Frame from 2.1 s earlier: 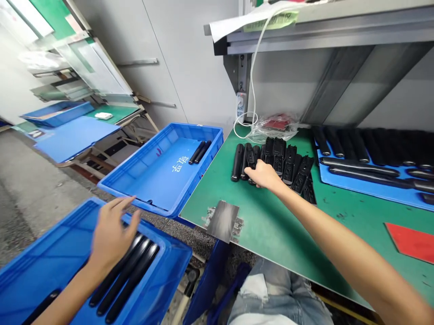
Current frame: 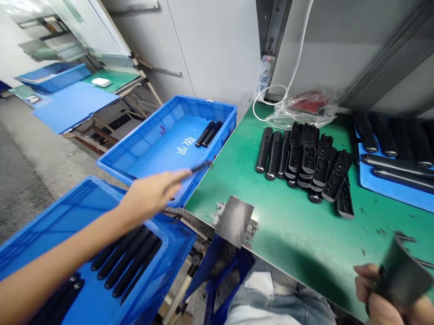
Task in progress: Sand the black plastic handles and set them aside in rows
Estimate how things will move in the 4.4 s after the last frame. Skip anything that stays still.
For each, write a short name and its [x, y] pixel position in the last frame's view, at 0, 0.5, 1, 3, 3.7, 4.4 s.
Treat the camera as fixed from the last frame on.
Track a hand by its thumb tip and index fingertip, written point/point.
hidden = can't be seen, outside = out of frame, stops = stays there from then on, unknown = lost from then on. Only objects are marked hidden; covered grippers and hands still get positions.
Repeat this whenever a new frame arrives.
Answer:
black plastic handle: [195, 170] [199, 125] [199, 130] stops
black plastic handle: hidden hidden hidden [198, 123] [196, 132] [196, 132]
black plastic handle: [264, 150] [264, 150] [264, 150] [264, 150] [259, 136] [152, 211]
black plastic handle: [274, 155] [274, 155] [274, 155] [274, 155] [275, 153] [270, 226]
left hand: [179, 186]/[188, 173] [204, 128]/[199, 125] [218, 119]/[220, 116] [200, 129]/[192, 129] [252, 147]/[249, 140] [158, 215]/[157, 186]

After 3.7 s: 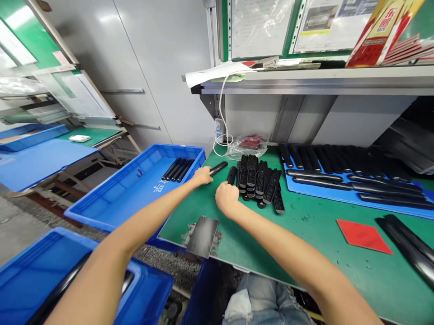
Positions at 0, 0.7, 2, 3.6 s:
black plastic handle: [217, 169] [133, 229] [199, 273] [208, 273]
black plastic handle: [231, 179] [227, 231] [261, 232] [261, 232]
left hand: [216, 177]/[213, 173] [134, 239]/[135, 216] [190, 262]/[202, 247] [218, 273]/[220, 260]
right hand: [214, 197]/[219, 191] [237, 245]/[224, 223] [237, 281]/[230, 246] [229, 308]/[218, 266]

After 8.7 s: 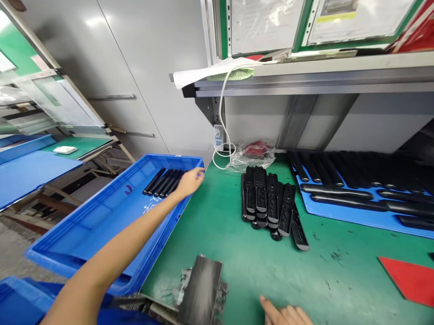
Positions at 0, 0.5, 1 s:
black plastic handle: [250, 190] [249, 183] [256, 177]
left hand: [206, 177]/[204, 172] [257, 188]/[249, 180] [265, 184]/[257, 179]

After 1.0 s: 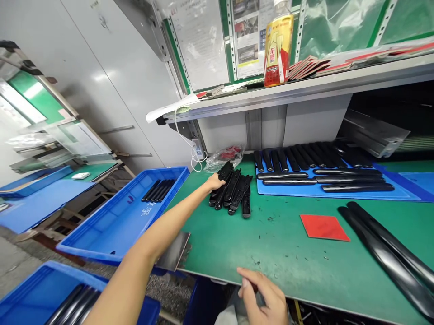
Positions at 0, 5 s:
black plastic handle: [223, 174] outside
left hand: [226, 177]/[223, 175] outside
right hand: [247, 279]/[237, 273] [208, 274]/[208, 266]

